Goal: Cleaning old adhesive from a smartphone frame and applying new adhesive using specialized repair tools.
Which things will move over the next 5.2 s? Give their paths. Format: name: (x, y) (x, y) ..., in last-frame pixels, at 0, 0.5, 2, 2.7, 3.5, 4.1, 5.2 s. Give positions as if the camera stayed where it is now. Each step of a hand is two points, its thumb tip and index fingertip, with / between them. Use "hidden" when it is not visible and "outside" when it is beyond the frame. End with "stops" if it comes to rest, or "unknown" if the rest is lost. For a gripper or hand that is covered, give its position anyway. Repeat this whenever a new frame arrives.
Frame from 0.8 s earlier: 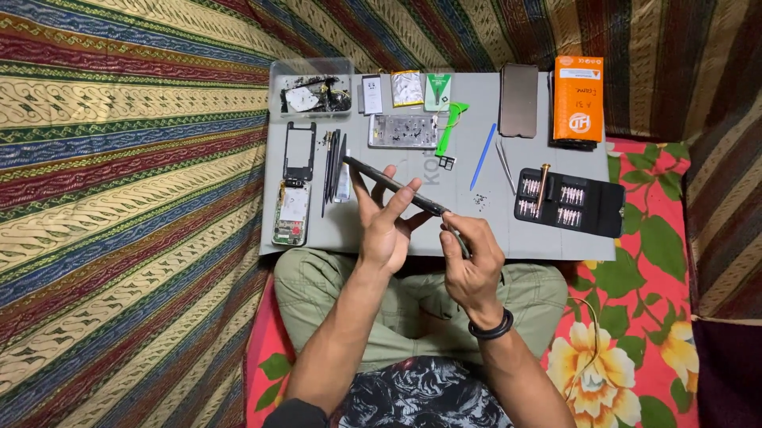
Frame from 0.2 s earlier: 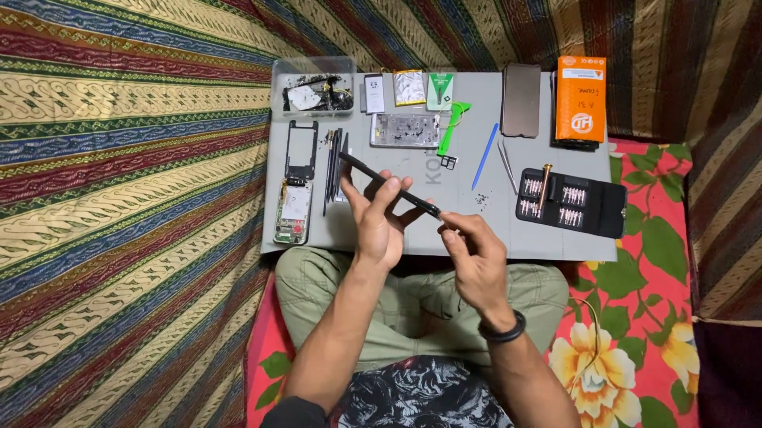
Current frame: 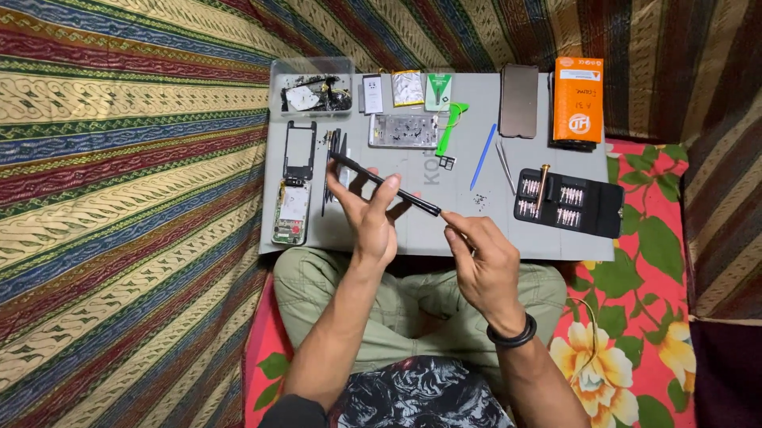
black smartphone frame: (386, 184) (384, 190) (381, 191) (380, 200) (383, 207) (384, 209) (387, 212)
thin metal scraping tool: (461, 235) (463, 235) (465, 231) (462, 239) (464, 240) (459, 247) (444, 244)
left hand: (396, 177)/(333, 160) (395, 178)/(322, 160) (391, 177)/(315, 170) (403, 191)/(306, 181) (407, 205)/(304, 194) (387, 201)/(313, 181) (384, 208)/(349, 184)
right hand: (452, 228)/(444, 212) (456, 225)/(448, 209) (454, 225)/(451, 204) (449, 231)/(445, 218) (449, 230)/(447, 218) (442, 233)/(438, 223) (428, 232)/(423, 219)

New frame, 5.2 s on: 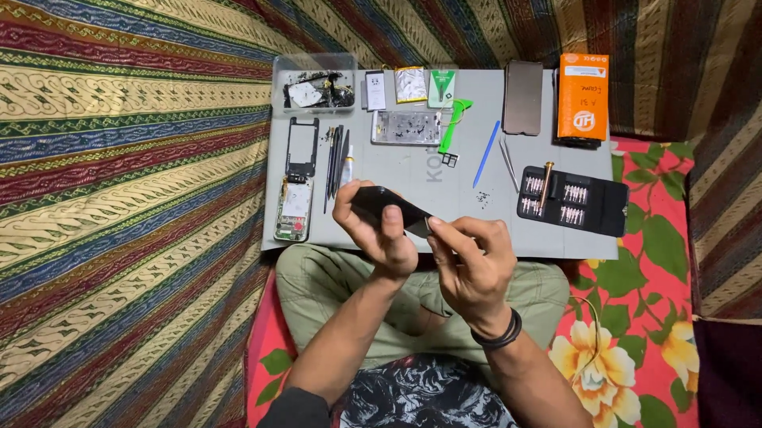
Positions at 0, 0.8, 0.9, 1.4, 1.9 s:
black smartphone frame: (392, 212) (403, 208) (405, 210) (409, 215) (411, 217)
thin metal scraping tool: (449, 244) (457, 236) stops
left hand: (388, 207)/(354, 183) (409, 194)/(375, 176) (415, 195)/(380, 180) (424, 199)/(388, 185) (428, 207)/(395, 193)
right hand: (433, 231)/(429, 218) (446, 218)/(438, 207) (449, 217)/(441, 205) (448, 212)/(442, 202) (445, 209)/(439, 199)

